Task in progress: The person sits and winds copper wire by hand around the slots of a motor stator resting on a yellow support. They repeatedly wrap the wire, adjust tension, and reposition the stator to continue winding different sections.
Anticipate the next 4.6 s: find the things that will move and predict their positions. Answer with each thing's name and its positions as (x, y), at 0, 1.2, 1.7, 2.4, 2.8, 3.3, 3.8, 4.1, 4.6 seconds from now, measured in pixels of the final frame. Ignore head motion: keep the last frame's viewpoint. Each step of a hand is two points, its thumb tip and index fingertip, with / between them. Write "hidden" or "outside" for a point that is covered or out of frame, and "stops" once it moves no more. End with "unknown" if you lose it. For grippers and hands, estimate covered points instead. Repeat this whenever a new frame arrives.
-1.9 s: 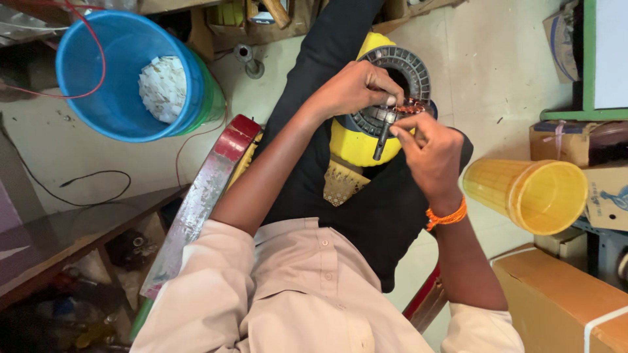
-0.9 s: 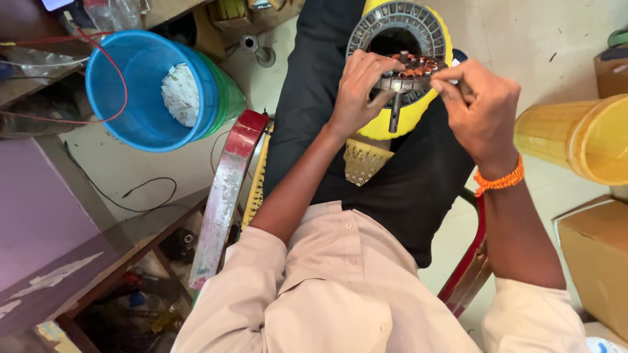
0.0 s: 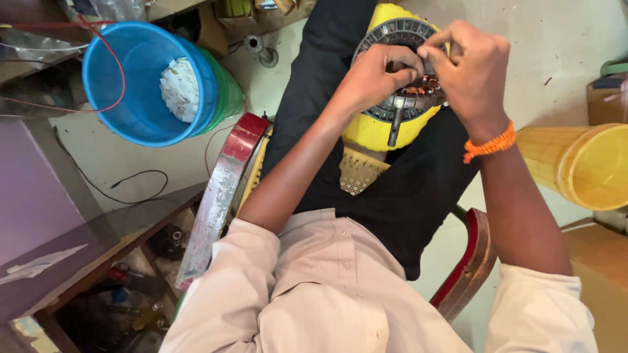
thin copper wire strand: (421, 55) (447, 110) (432, 108) (435, 78) (432, 63) (422, 67) (429, 97) (428, 97) (405, 112)
left hand: (416, 74)/(421, 68) (404, 109)/(407, 83) (413, 107)/(410, 83) (410, 108)/(409, 80) (410, 108)/(409, 78) (418, 78)/(425, 74) (408, 80)/(417, 72) stops
right hand: (426, 50)/(434, 50) (452, 114)/(458, 114) (439, 103)/(448, 105) (440, 73)/(448, 74) (438, 58)/(446, 62) (427, 61)/(437, 61) (431, 96)/(442, 93) (436, 101)/(437, 98) (412, 116)/(415, 112)

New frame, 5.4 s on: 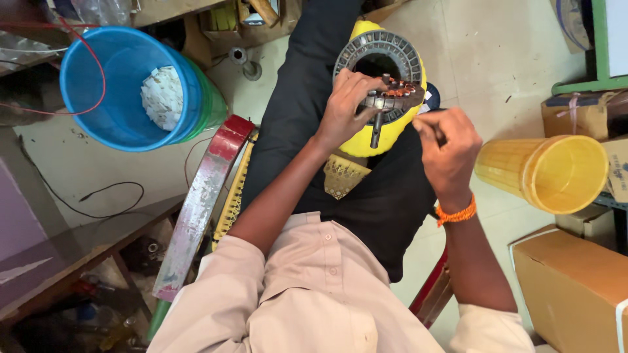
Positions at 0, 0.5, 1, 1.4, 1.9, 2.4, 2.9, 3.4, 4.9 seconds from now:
thin copper wire strand: (412, 118) (408, 102) (403, 66) (398, 77) (435, 104) (397, 123) (389, 141) (417, 133) (384, 104)
left hand: (380, 110)/(382, 86) (377, 108)/(387, 86) (387, 120)/(383, 93) (402, 79)/(412, 72) (388, 86)/(396, 83) (386, 86)/(395, 82) (386, 91)/(398, 87) (387, 110)/(384, 86) (383, 91)/(390, 83)
right hand: (418, 121)/(422, 119) (412, 103)/(418, 101) (407, 64)/(412, 61) (403, 75)/(409, 73) (440, 103)/(441, 102) (401, 127)/(403, 122) (394, 151)/(390, 145) (429, 144)/(431, 138) (386, 109)/(395, 104)

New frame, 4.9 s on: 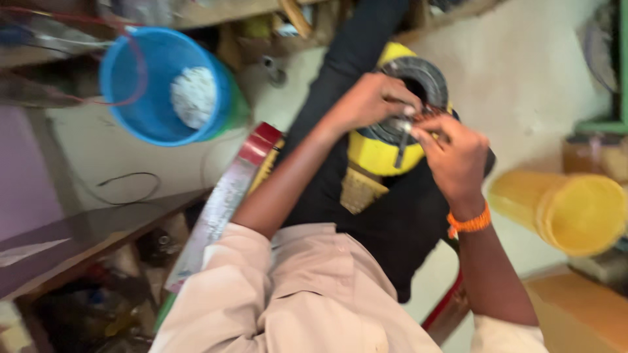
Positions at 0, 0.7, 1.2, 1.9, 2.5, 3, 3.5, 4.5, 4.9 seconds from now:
thin copper wire strand: (411, 127) (430, 156) (440, 110) (429, 91) (398, 155) (446, 146) (433, 111) (425, 106) (403, 144)
left hand: (410, 114)/(417, 107) (402, 133)/(411, 114) (398, 131)/(412, 109) (425, 113)/(430, 109) (412, 126)/(417, 108) (409, 135)/(413, 113) (406, 136)/(414, 115) (414, 114)/(421, 110) (414, 116)/(422, 109)
right hand: (413, 132)/(423, 128) (437, 159)/(438, 160) (445, 108)/(450, 111) (431, 85)/(444, 86) (397, 158)/(404, 156) (452, 146)/(457, 145) (438, 109)/(443, 107) (434, 104)/(437, 100) (403, 147)/(408, 147)

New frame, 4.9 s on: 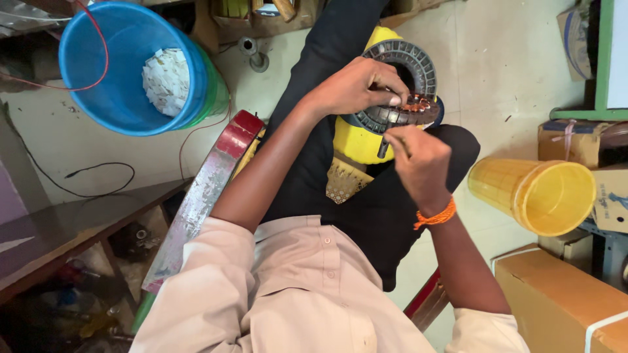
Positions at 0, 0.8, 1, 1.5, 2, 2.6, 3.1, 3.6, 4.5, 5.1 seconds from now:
thin copper wire strand: (387, 132) (436, 126) (424, 139) (424, 127) (415, 78) (401, 125) (398, 129) (387, 132) (433, 125) (424, 129)
left hand: (398, 104)/(406, 96) (400, 123)/(402, 99) (406, 136)/(401, 99) (394, 124)/(396, 103) (406, 115)/(399, 88) (396, 103)/(404, 95) (398, 102)/(406, 94) (394, 96)/(402, 88) (378, 117)/(397, 95) (383, 121)/(398, 99)
right hand: (386, 136)/(392, 135) (442, 124)/(448, 124) (430, 139)/(433, 139) (430, 128)/(432, 125) (421, 74)/(422, 71) (405, 127)/(411, 121) (401, 131)/(402, 127) (387, 136)/(388, 133) (438, 124)/(448, 126) (429, 126)/(436, 130)

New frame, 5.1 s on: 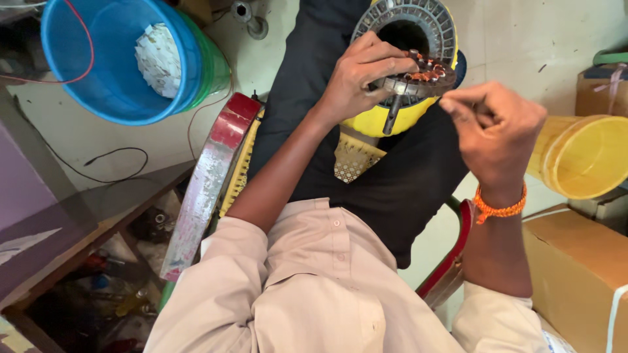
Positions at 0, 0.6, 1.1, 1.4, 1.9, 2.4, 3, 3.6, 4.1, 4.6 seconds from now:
motor stator with shaft and copper coils: (413, 81) (409, 80) (407, 80) (414, 76) (416, 78) (416, 84) (404, 77) (404, 81) (406, 80) (398, 83)
thin copper wire strand: (440, 99) (425, 34) (407, 94) (406, 100) (393, 114) (425, 133) (427, 76) (431, 80) (421, 37) (408, 73)
left hand: (393, 90)/(410, 65) (416, 56)/(415, 37) (400, 62)/(410, 53) (408, 61)/(418, 51) (412, 63)/(419, 49) (399, 98)/(412, 71) (394, 85)/(407, 58) (395, 94)/(398, 69) (399, 94)/(395, 64) (402, 62)/(409, 54)
right hand: (445, 95)/(454, 100) (432, 32)/(443, 32) (414, 95)/(420, 89) (409, 103)/(412, 97) (397, 122)/(394, 120) (430, 135)/(433, 133) (435, 77)/(440, 75) (434, 80)/(440, 80) (428, 34)/(435, 29) (419, 71)/(424, 67)

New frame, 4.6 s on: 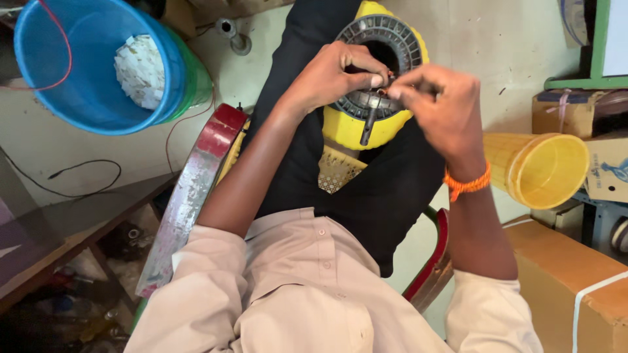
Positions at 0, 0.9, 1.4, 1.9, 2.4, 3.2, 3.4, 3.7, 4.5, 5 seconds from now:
motor stator with shaft and copper coils: (379, 99) (388, 93) (391, 92) (395, 104) (395, 103) (394, 104) (388, 105) (394, 101) (389, 97) (382, 96)
thin copper wire strand: (388, 90) (405, 135) (419, 97) (423, 65) (410, 58) (417, 58) (398, 101) (386, 124) (407, 112) (401, 54)
left hand: (382, 81)/(388, 73) (371, 103)/(380, 80) (379, 99)/(389, 79) (379, 113)/(388, 92) (402, 82)/(407, 75) (402, 82)/(403, 74) (390, 87)/(397, 78) (387, 89)/(398, 79) (375, 109)/(383, 86) (383, 102)/(383, 67)
right hand: (398, 89)/(403, 85) (409, 136)/(412, 135) (425, 96)/(432, 96) (426, 64)/(432, 66) (416, 56)/(424, 51) (420, 54)/(431, 53) (405, 103)/(411, 101) (391, 126)/(397, 123) (412, 113)/(420, 114) (401, 53)/(415, 55)

